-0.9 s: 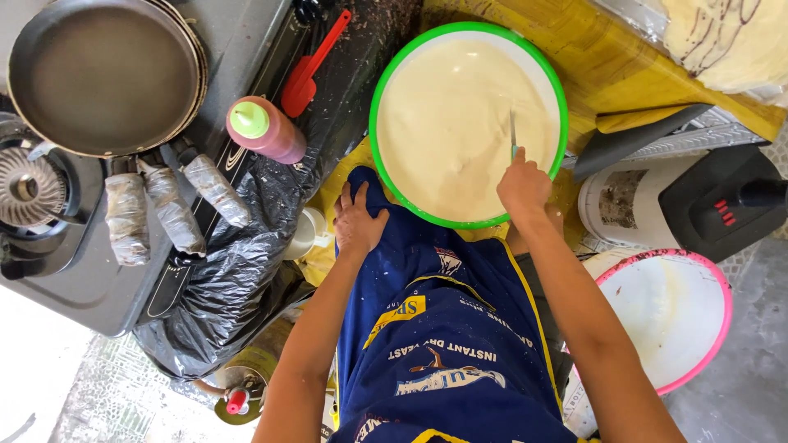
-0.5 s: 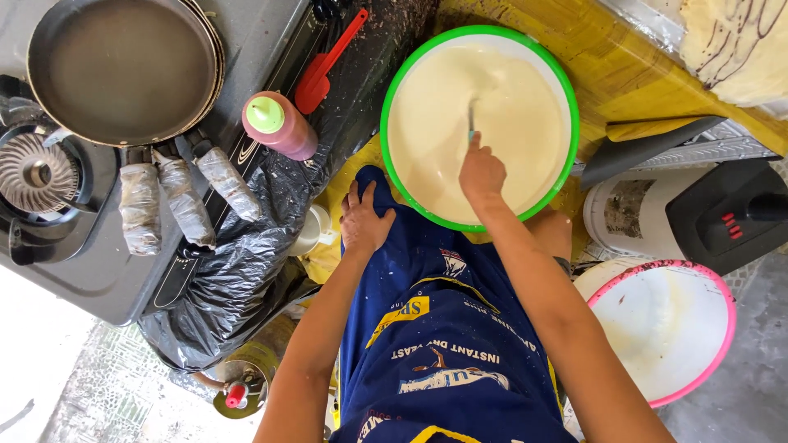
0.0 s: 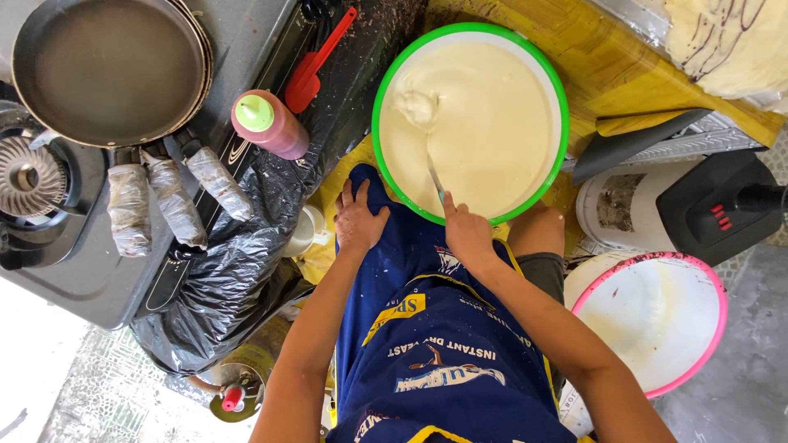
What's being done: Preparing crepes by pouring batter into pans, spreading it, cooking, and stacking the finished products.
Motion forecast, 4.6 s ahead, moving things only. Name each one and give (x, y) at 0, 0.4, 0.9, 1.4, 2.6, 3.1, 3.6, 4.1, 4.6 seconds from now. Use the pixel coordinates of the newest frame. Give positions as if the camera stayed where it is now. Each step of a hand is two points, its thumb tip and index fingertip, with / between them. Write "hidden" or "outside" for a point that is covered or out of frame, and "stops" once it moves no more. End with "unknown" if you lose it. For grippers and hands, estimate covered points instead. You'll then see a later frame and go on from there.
metal ladle with green and blue handle: (436, 181) (491, 211) (466, 164) (485, 119) (470, 213) (503, 170) (524, 164) (492, 182) (477, 189)
right hand: (457, 221)/(450, 192) (524, 244)/(509, 219) (495, 203)/(481, 171) (502, 152)/(496, 127) (486, 220)/(486, 220) (528, 204)/(525, 197) (533, 209)/(546, 185) (490, 204)/(503, 187) (499, 201)/(497, 209)

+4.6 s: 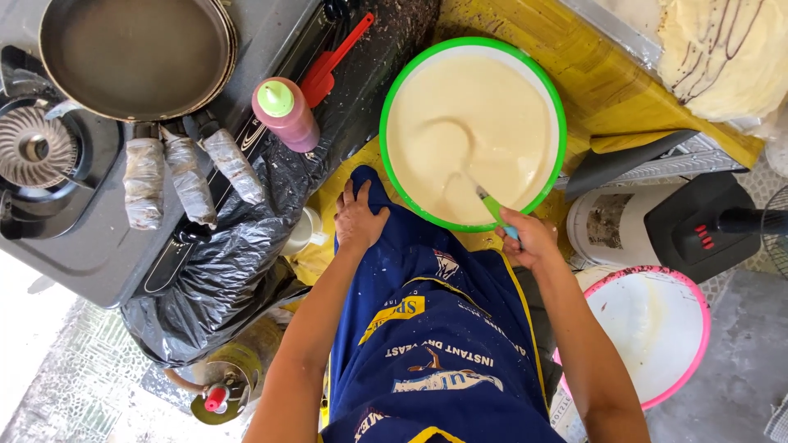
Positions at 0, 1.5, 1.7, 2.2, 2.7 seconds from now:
metal ladle with green and blue handle: (483, 196) (500, 231) (501, 226) (511, 227) (511, 227)
left hand: (385, 210)/(366, 182) (423, 229)/(427, 200) (428, 191)/(426, 156) (415, 15)/(413, 12) outside
right hand: (503, 209)/(500, 217) (499, 244)/(499, 229) (501, 241)/(505, 227) (531, 204)/(548, 183) (575, 256)/(579, 249)

